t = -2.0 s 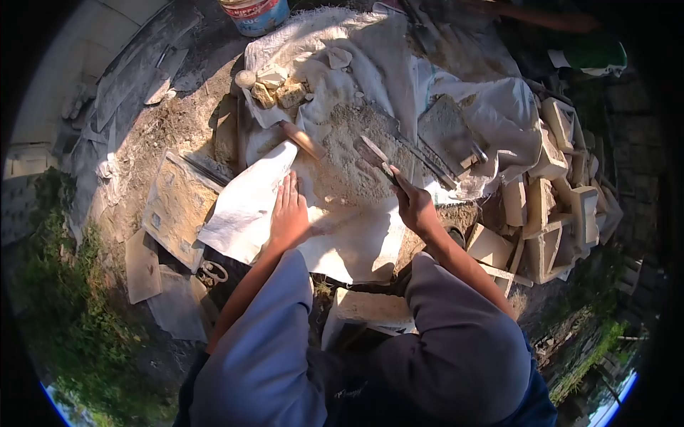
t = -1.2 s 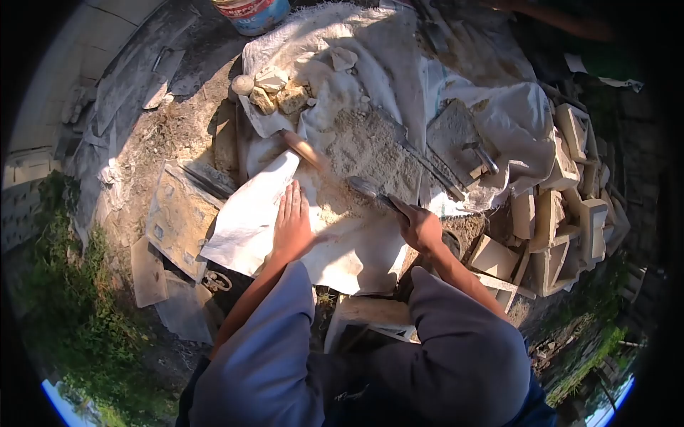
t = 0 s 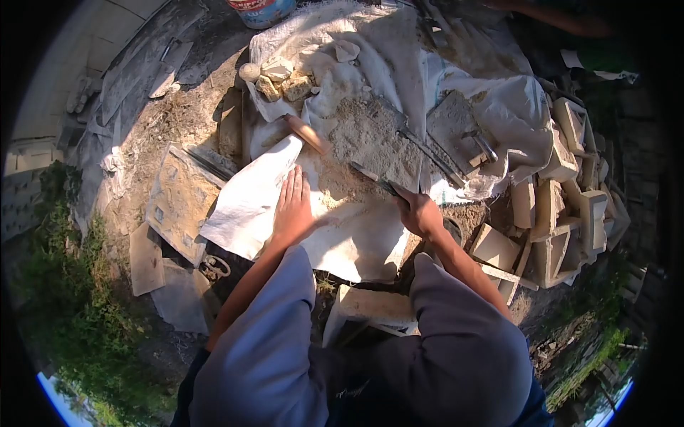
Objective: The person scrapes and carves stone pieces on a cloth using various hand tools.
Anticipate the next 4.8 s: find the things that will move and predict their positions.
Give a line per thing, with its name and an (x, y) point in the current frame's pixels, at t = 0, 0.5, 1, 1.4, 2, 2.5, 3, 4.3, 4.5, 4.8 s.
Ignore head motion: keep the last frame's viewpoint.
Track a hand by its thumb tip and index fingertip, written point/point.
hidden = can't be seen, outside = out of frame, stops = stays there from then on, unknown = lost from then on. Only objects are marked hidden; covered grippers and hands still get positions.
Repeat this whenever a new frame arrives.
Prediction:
green-handled paintbrush: (387, 187) (417, 166) (424, 157) (427, 160) (430, 156) (419, 163) (404, 172) (404, 171) (399, 161) (383, 151)
right hand: (400, 198)/(397, 182) (425, 179)/(424, 170) (429, 174)/(429, 162) (433, 177)/(434, 165) (434, 171)/(434, 158) (421, 174)/(422, 160) (412, 185)/(412, 171) (423, 182)/(413, 170) (427, 166)/(423, 158) (401, 149)/(405, 140)

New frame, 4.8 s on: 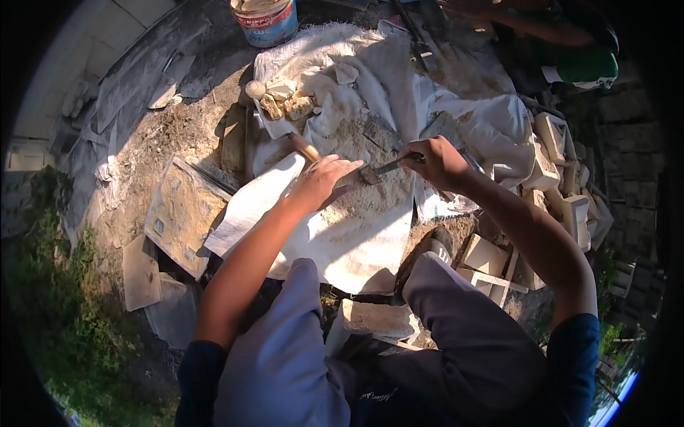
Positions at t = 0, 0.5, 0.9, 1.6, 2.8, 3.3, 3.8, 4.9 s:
green-handled paintbrush: (387, 168) (363, 185) (348, 193) (335, 193) (337, 194) (337, 194) (338, 195) (339, 179)
long flat-bladed metal chisel: (398, 151) (398, 151) (416, 151) (419, 150) (426, 143) (423, 158) (431, 156) (432, 168)
left hand: (343, 180)/(360, 159) (387, 183)/(382, 179) (361, 189)/(358, 191) (343, 187)/(340, 185) (341, 191)/(338, 188) (341, 191)/(338, 189) (342, 190)/(338, 189) (334, 171)/(321, 181)
right hand: (403, 166)/(406, 158) (411, 148)/(408, 152) (421, 174)/(429, 163) (422, 175)/(426, 180) (423, 173)/(428, 178) (427, 187)/(430, 190) (432, 184)/(436, 189) (429, 201)/(435, 197)

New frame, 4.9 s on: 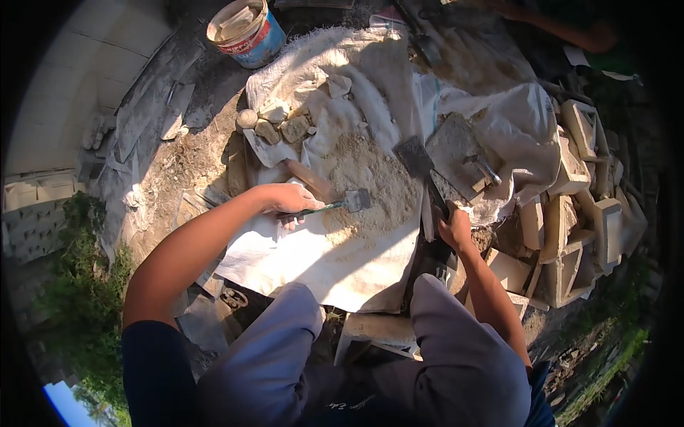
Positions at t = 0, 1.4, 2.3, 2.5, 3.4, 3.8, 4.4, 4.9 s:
green-handled paintbrush: (331, 206) (330, 137) (352, 199) (353, 198) (364, 198) (364, 202) (353, 212) (348, 214)
long flat-bladed metal chisel: (432, 187) (432, 185) (411, 190) (411, 189) (428, 190) (426, 192) (425, 207) (417, 208)
left hand: (323, 201)/(315, 208) (326, 138)/(318, 145) (349, 212)/(340, 218) (351, 212)/(343, 218) (360, 209)/(353, 218) (363, 212)/(354, 221) (352, 219)/(340, 225) (343, 226)/(333, 229)
right hand: (439, 215)/(446, 210) (438, 214)/(446, 209) (421, 212)/(427, 212) (423, 212)/(428, 210) (436, 216)/(441, 217) (441, 220)/(446, 216) (440, 229)/(445, 227) (436, 227)/(442, 225)

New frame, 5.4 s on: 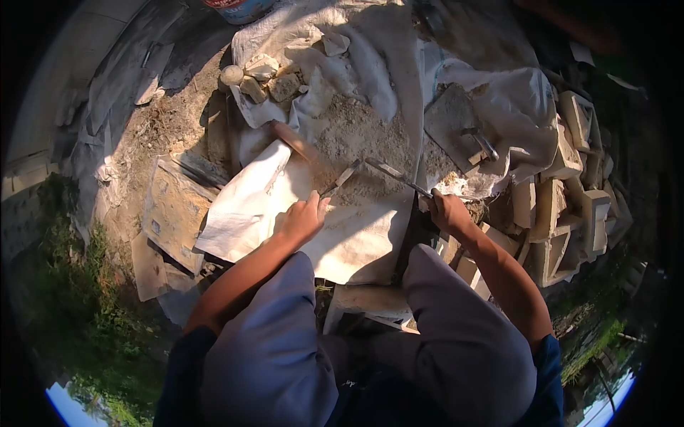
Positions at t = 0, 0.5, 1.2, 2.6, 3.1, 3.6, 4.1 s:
green-handled paintbrush: (329, 191) (322, 192) (313, 184) stops
long flat-bladed metal chisel: (407, 183) (411, 188) (394, 196) (401, 188) (406, 186) (403, 195) (397, 194)
left hand: (326, 200)/(314, 203) (316, 203)/(305, 206) (309, 194)/(300, 202) stops
right hand: (426, 197)/(434, 198) (431, 206)/(437, 205) (417, 202)/(424, 196) (421, 199)/(430, 196) (415, 198)/(420, 200) (416, 204)/(424, 202) (414, 198)/(426, 200)

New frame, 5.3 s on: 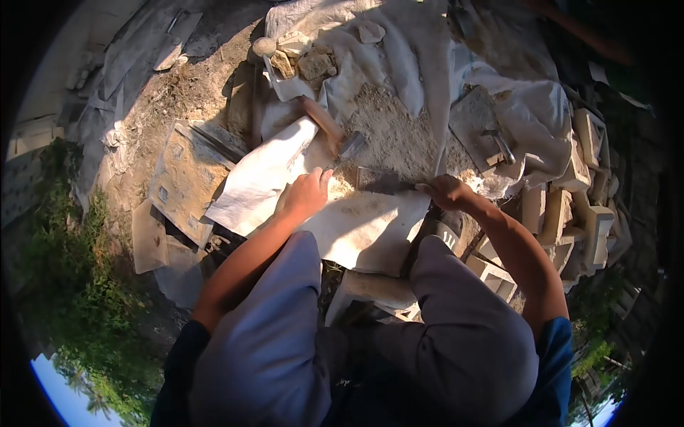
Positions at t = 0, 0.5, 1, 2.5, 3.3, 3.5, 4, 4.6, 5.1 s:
green-handled paintbrush: (337, 163) (332, 161) (334, 161) (333, 160) (333, 160) (334, 160) (333, 161) (332, 164) (371, 149)
long flat-bladed metal chisel: (404, 186) (398, 186) (413, 171) (421, 188) (431, 173) (423, 187) (424, 186) (434, 132) (438, 136)
left hand: (329, 172)/(319, 182) (327, 170)/(317, 181) (327, 171)/(318, 181) (328, 172)/(317, 181) (326, 173)/(316, 181) (327, 170)/(318, 181) (328, 170)/(318, 180) (321, 171)/(317, 185) (358, 160)/(355, 155)
right hand: (419, 185)/(434, 196) (416, 188)/(429, 192) (428, 182)/(438, 189) (443, 199)/(448, 194) (444, 188)/(451, 187) (443, 199)/(451, 198) (442, 198)/(451, 198) (466, 157)/(469, 152) (401, 144)/(385, 148)

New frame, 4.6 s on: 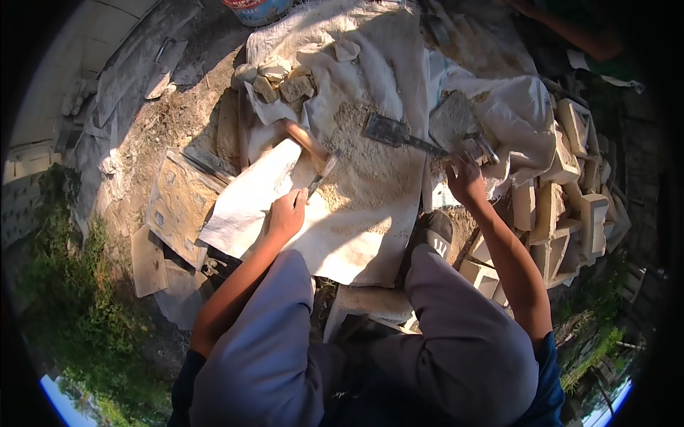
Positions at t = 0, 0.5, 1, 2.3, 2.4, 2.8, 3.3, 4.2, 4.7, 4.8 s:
green-handled paintbrush: (316, 183) (351, 165) (401, 183) (368, 155) (369, 153) (370, 114) (370, 109) (368, 123) (363, 112) (360, 128)
left hand: (306, 190)/(304, 204) (339, 177)/(337, 172) (340, 187)/(342, 189) (328, 209)/(314, 181) (327, 211)/(313, 186) (327, 211)/(314, 188) (326, 211)/(314, 178) stops
right hand: (447, 163)/(451, 158) (379, 156)/(365, 162) (405, 148)/(398, 164) (364, 152)/(351, 125) (361, 154)/(345, 125) (369, 108)/(353, 79) (366, 105)/(361, 74) (365, 108)/(363, 81) (355, 100)/(355, 76) (353, 118)/(358, 88)

